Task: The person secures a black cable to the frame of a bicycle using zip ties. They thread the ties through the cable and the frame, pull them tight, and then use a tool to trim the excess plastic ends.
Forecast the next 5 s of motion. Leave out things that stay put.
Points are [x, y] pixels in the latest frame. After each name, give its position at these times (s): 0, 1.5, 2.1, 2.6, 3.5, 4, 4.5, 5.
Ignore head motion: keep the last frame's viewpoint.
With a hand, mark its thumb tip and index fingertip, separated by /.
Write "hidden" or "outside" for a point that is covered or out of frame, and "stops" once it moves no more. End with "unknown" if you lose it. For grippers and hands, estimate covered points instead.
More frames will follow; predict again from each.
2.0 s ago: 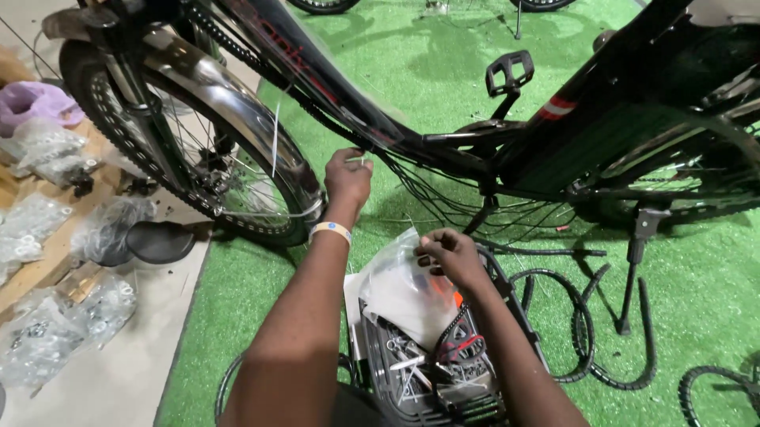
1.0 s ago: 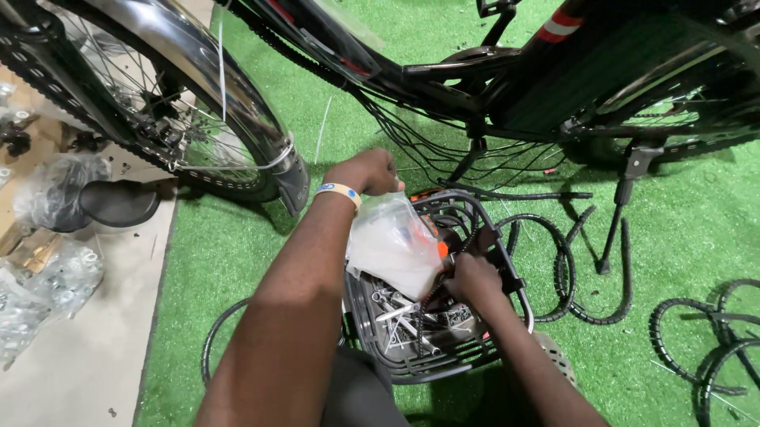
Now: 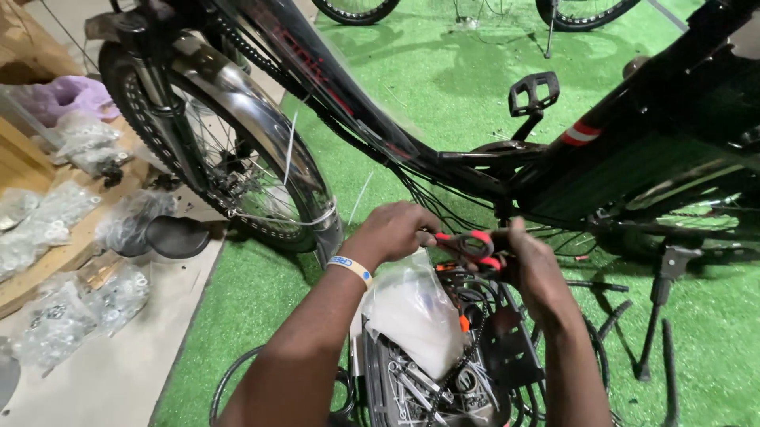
red-handled scissors: [465, 246] [355, 225] [348, 223] [344, 213] [351, 214] [329, 207] [265, 162] [254, 140]
white zip tie tail: [360, 196] [347, 174] [348, 175] [347, 176] [346, 174] hidden hidden hidden
white zip tie tail: [290, 148] [290, 148] [290, 148] [290, 148] [290, 148] [290, 148] [277, 122] [266, 127]
left hand: [432, 240]/[434, 239] [355, 174]/[355, 171] [355, 174]/[356, 170] [355, 175]/[358, 169] [352, 178]/[357, 176] [307, 125]/[304, 128] [261, 118]/[263, 108] [271, 112]/[272, 103]
right hand: [513, 218]/[483, 233] [383, 242]/[403, 241] [384, 237]/[397, 242] [382, 226]/[392, 231] [386, 226]/[396, 229] [379, 225]/[386, 230] [336, 179]/[342, 185] [321, 157]/[337, 165]

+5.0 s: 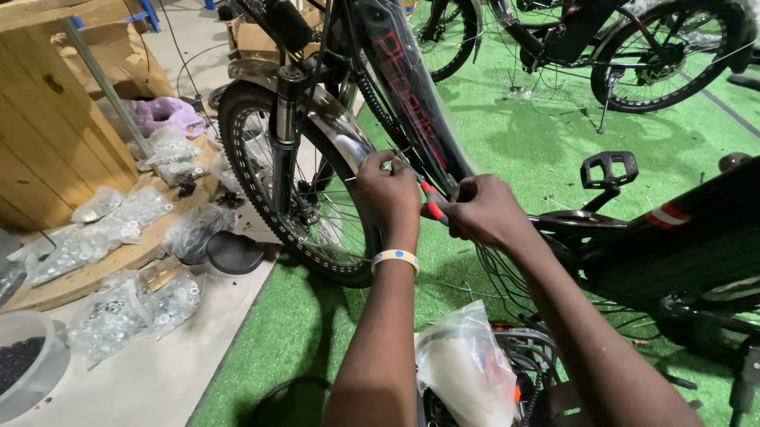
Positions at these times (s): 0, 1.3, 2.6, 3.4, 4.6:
red-handled scissors: [430, 202] [582, 391] [556, 416] stops
black spiral cable wrap: hidden outside hidden outside [628, 271]
clear bag of white zip ties: [464, 366] [464, 366] [486, 365] [515, 380] [515, 380]
left hand: [394, 164]/[396, 156] [481, 302]/[474, 309] [489, 254]/[467, 234] [481, 239]/[475, 236] [513, 250]/[501, 250]
right hand: [439, 213]/[451, 222] [585, 416]/[583, 410] [442, 386]/[446, 383] [515, 424]/[536, 401] [560, 210]/[559, 205]

